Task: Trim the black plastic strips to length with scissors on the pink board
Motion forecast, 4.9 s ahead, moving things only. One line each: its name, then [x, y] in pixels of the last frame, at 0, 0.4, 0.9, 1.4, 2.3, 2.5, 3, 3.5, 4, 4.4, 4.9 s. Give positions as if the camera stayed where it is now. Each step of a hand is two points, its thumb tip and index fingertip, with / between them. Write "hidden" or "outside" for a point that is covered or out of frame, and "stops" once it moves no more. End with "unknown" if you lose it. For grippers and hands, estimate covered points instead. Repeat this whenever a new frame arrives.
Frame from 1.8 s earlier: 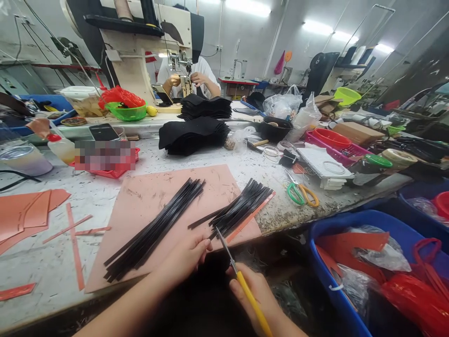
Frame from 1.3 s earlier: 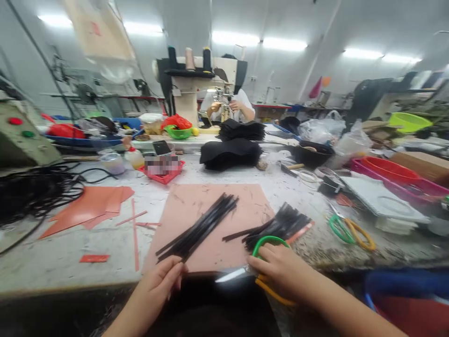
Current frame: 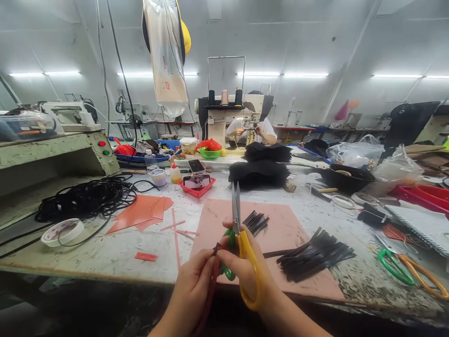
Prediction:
scissors with yellow and green handles: [241, 240] [247, 240] [255, 238] [345, 185] [343, 181] [319, 216] [255, 307] [252, 303] [244, 307] [241, 314] [230, 292]
orange template strip: [212, 286] [231, 266] [251, 246] [268, 228] [280, 220] [264, 231] [252, 235] [252, 236] [256, 258] stops
long uncut black plastic strip: [215, 251] [220, 253] [227, 252] [265, 229] [278, 219] [225, 268] [221, 268] [220, 270] [212, 272] [206, 277] [186, 278]
left hand: [218, 255]/[227, 258] [226, 260]/[232, 262] [229, 258]/[234, 256] [234, 268]/[242, 271] [245, 258]/[247, 262] [239, 258]/[241, 263] [236, 255]/[236, 261] [236, 256]/[236, 262] [215, 272]/[212, 288] [205, 278]/[205, 294] [191, 279]/[190, 291]
right hand: [221, 254]/[225, 228] [226, 253]/[230, 230] [235, 244]/[239, 224] [303, 191]/[322, 175] [313, 182]/[324, 173] unknown

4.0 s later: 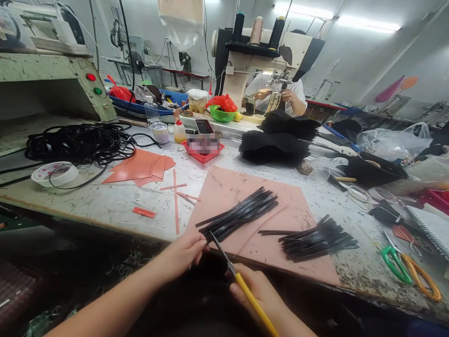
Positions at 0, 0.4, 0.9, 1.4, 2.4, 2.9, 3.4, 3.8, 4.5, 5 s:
scissors with yellow and green handles: [236, 273] [233, 280] [223, 259] [220, 258] [278, 222] [284, 206] [295, 202] [296, 202] outside outside
orange template strip: [257, 231] [257, 231] [257, 231] [257, 231] [227, 268] [226, 269] [220, 266] [226, 258] [337, 208] [405, 230]
long uncut black plastic strip: [208, 239] [201, 242] [179, 241] [180, 237] [239, 231] [251, 220] [255, 209] [257, 209] [340, 210] [399, 232]
left hand: [212, 241]/[206, 253] [200, 244]/[198, 257] [185, 244]/[183, 252] [187, 240]/[184, 247] [243, 236]/[252, 237] [252, 220]/[252, 239] [260, 217]/[259, 224] [262, 216]/[260, 224] [294, 236]/[288, 242] [340, 250]/[326, 252]
right hand: [229, 284]/[225, 278] [228, 291]/[226, 285] [233, 258]/[220, 245] [224, 257]/[215, 247] [248, 233]/[260, 205] [256, 222]/[262, 193] [268, 216]/[274, 188] [267, 213]/[275, 187] [421, 177]/[445, 164] outside

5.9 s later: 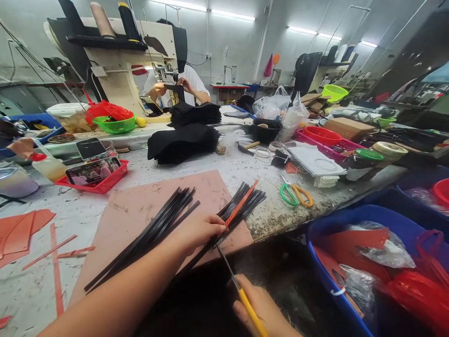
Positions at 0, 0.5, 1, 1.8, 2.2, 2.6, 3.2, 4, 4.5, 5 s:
scissors with yellow and green handles: [239, 288] [235, 281] [233, 280] [255, 259] [227, 259] hidden [111, 263] [109, 260] [113, 260] [190, 166]
orange template strip: [240, 205] [242, 207] [244, 217] [247, 234] [247, 234] outside outside hidden hidden [123, 253]
long uncut black plastic strip: [198, 258] [198, 257] [210, 241] [180, 254] [139, 279] [101, 290] [69, 313] [67, 293] [76, 288] [132, 250]
left hand: [227, 230]/[226, 232] [229, 232]/[226, 234] [217, 239]/[212, 246] [179, 259]/[181, 270] [138, 284]/[144, 297] [97, 292]/[120, 295] [68, 323]/[98, 321] [68, 303]/[99, 310] [79, 293]/[101, 312] [100, 312]/[137, 290]
right hand: [232, 302]/[228, 293] [228, 293]/[225, 285] [225, 290]/[222, 287] [243, 272]/[235, 251] [234, 255]/[216, 252] [206, 273]/[215, 209] [62, 320]/[99, 252] [68, 295]/[80, 252] [79, 289]/[82, 255] [159, 183]/[170, 158]

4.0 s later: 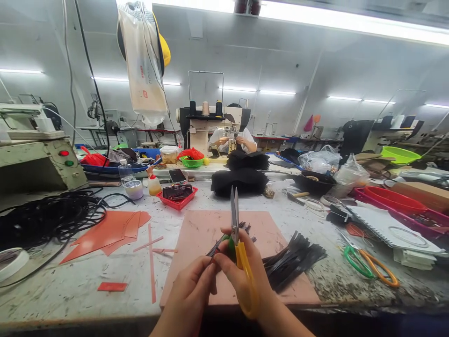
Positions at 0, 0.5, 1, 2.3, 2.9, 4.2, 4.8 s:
scissors with yellow and green handles: [237, 244] [239, 245] [297, 198] hidden [240, 331] [232, 335] [203, 324]
orange template strip: hidden hidden [246, 242] [236, 242] [232, 246] [237, 265] [237, 265]
long uncut black plastic strip: [213, 256] [215, 256] [247, 243] [203, 289] [200, 294] [195, 294] [144, 312]
left hand: [217, 262]/[219, 280] [218, 260]/[218, 283] [228, 279]/[233, 282] [219, 270]/[219, 274] [220, 271]/[219, 274] [199, 296]/[196, 317] [149, 314]/[150, 330]
right hand: [217, 257]/[221, 234] [221, 256]/[224, 236] [271, 204]/[279, 191] unknown

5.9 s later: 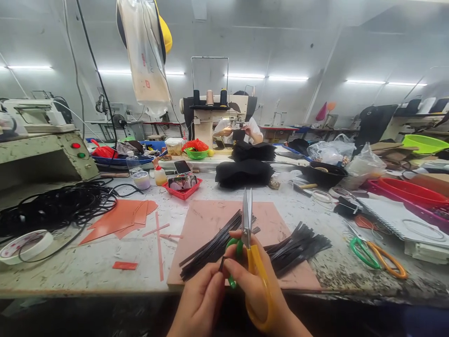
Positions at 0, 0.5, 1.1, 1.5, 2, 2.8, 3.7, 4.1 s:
scissors with yellow and green handles: [249, 250] [254, 251] [255, 250] [361, 200] outside [395, 196] [305, 300] [305, 300]
orange template strip: [217, 272] [222, 266] [225, 264] [288, 237] [340, 218] [324, 227] [313, 231] [312, 232]
long uncut black plastic strip: [222, 264] [227, 258] [230, 258] [291, 239] [346, 217] [264, 265] stops
left hand: [227, 273]/[233, 279] [231, 270]/[236, 270] [233, 268]/[238, 273] [262, 269]/[271, 272] [307, 252]/[308, 257] [298, 249]/[297, 254] stops
right hand: [228, 261]/[232, 238] [233, 261]/[236, 238] [235, 261]/[238, 237] [317, 205]/[331, 190] [409, 173]/[435, 159] [363, 194]/[376, 188] [300, 307]/[289, 298] [300, 305]/[289, 297]

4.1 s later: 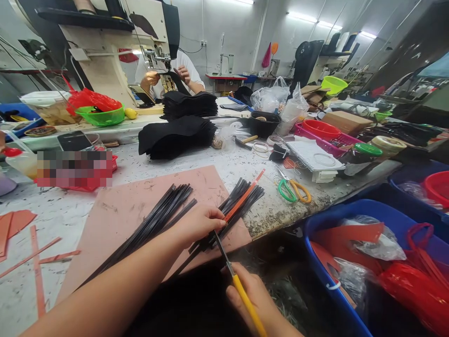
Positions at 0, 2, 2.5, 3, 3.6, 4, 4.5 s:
scissors with yellow and green handles: [233, 274] [282, 192] stops
orange template strip: [243, 197] [225, 235] stops
bundle of long black strips: [146, 228] [146, 228] [146, 228] [146, 228] [139, 247] [145, 244] [143, 240]
bundle of short black strips: [236, 206] [226, 221] [226, 213] [230, 214] [221, 216] [222, 221] [220, 221]
right hand: [226, 287]/[220, 275] [233, 232]/[216, 212] [221, 230]/[211, 222] [224, 226]/[216, 232] [214, 226]/[206, 231] [213, 232]/[206, 235] [210, 234]/[204, 237]

